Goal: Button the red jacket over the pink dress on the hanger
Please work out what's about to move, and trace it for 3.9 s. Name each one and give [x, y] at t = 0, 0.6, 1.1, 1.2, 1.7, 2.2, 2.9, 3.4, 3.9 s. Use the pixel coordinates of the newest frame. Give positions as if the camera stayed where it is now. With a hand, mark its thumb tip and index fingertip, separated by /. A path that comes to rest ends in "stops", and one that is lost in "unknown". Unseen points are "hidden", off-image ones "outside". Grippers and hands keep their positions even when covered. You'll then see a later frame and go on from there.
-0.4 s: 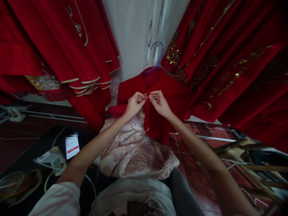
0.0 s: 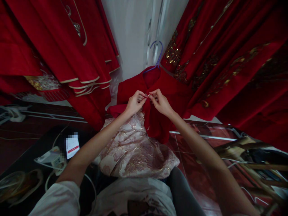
left hand: [146, 100]/[145, 97] [146, 100]/[146, 97] [149, 98]/[147, 97] [148, 98]/[147, 97] [147, 99]/[148, 97] [140, 106]/[141, 96] [137, 118]/[135, 116] [148, 118]/[152, 112] [133, 109]/[133, 104]
right hand: [150, 97]/[151, 95] [150, 96]/[149, 95] [151, 97]/[149, 94] [152, 97]/[150, 93] [149, 98]/[149, 94] [145, 111]/[152, 95] [159, 107]/[157, 107] [142, 108]/[142, 101] [142, 110]/[138, 106]

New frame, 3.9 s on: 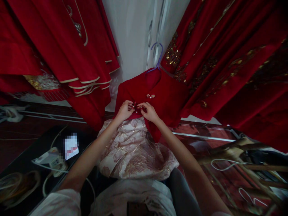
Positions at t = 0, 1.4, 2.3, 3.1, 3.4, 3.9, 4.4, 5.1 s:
left hand: [134, 110]/[133, 105] [137, 107]/[137, 105] [131, 120]/[134, 117] [135, 124]/[135, 123] stops
right hand: [142, 110]/[138, 107] [139, 106]/[138, 105] [145, 122]/[147, 119] [143, 127]/[146, 122] [136, 126]/[136, 120] [137, 121]/[136, 120] [136, 122]/[135, 121] [142, 118]/[140, 117]

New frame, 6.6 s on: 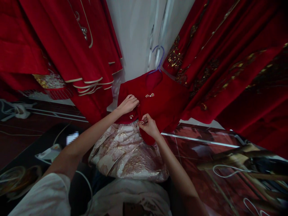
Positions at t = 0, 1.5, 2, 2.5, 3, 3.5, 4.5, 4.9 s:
red jacket: [152, 103] [153, 88] [155, 91] [164, 99] [119, 113] stops
pink brocade dress: [131, 150] [134, 140] [137, 139] [136, 138] [137, 138] [137, 141] stops
purple plastic hanger: [159, 71] [158, 75] stops
left hand: [138, 104]/[138, 104] [134, 86]/[134, 85] [131, 83]/[127, 84] [130, 82]/[127, 87] [124, 84]/[123, 89] [144, 102]/[143, 103] [151, 109]/[149, 110] [151, 109]/[150, 109]
right hand: [139, 124]/[143, 120] [169, 84]/[176, 87] [178, 81]/[182, 91] unknown

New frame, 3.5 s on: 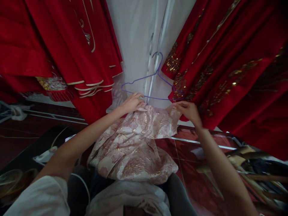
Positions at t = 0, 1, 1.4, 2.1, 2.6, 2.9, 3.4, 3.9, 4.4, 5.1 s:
red jacket: [119, 115] [119, 115] [119, 115] [119, 115] [119, 115] [119, 115] [120, 113] [121, 111] [117, 103] [118, 98]
pink brocade dress: [137, 142] [138, 141] [138, 141] [139, 139] [138, 139] [138, 139] [140, 135] [139, 133] [139, 135] [139, 136]
purple plastic hanger: [156, 80] [156, 80] [156, 80] [160, 80] [160, 79] [161, 79] [164, 78] [164, 78] [164, 78] [161, 79]
left hand: [144, 104]/[143, 105] [150, 111]/[149, 112] [151, 111]/[150, 111] [131, 94]/[133, 97] [122, 93]/[125, 95] [137, 90]/[139, 91] unknown
right hand: [175, 105]/[174, 104] [193, 93]/[192, 95] [196, 93]/[195, 94] [183, 85]/[183, 85] [183, 84]/[183, 85] [185, 81]/[187, 85] [186, 74]/[194, 80] [186, 74]/[193, 79] [187, 76]/[193, 80] [185, 81]/[187, 86]

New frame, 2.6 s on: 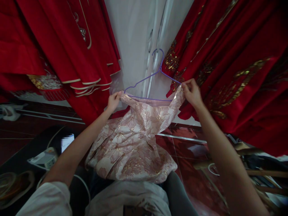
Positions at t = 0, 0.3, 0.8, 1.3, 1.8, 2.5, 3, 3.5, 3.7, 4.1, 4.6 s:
red jacket: [121, 113] [121, 113] [120, 111] [119, 111] [115, 103] [116, 97] [117, 101] [122, 102] [121, 103] [124, 101] [124, 98]
left hand: [121, 92]/[123, 94] [136, 88]/[138, 90] unknown
right hand: [183, 83]/[182, 84] [184, 80]/[186, 83] [186, 73]/[193, 78] [185, 73]/[192, 78] [186, 74]/[192, 79] [185, 80]/[186, 85] [183, 81]/[183, 87] [179, 84]/[178, 88] [177, 84]/[178, 89] [170, 85]/[174, 89] [151, 94]/[146, 94]

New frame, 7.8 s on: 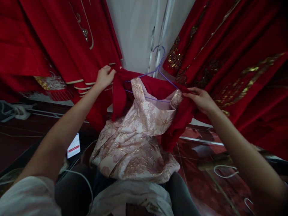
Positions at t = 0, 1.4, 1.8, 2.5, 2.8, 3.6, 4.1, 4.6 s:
red jacket: [155, 89] [156, 102] [156, 104] [156, 106] [155, 107] [155, 108] [155, 103] [155, 102]
left hand: [118, 72]/[118, 77] [147, 108]/[145, 102] [146, 107]/[148, 103] [149, 104]/[149, 105] [149, 104]/[149, 105] [149, 104]/[149, 106] [144, 118]/[151, 105] [132, 115]/[134, 109]
right hand: [182, 94]/[185, 90] [153, 104]/[155, 101] [151, 101]/[151, 99] [150, 102]/[150, 98] [149, 102]/[151, 99] [151, 102]/[151, 99] [145, 119]/[155, 103] [157, 114]/[158, 112]

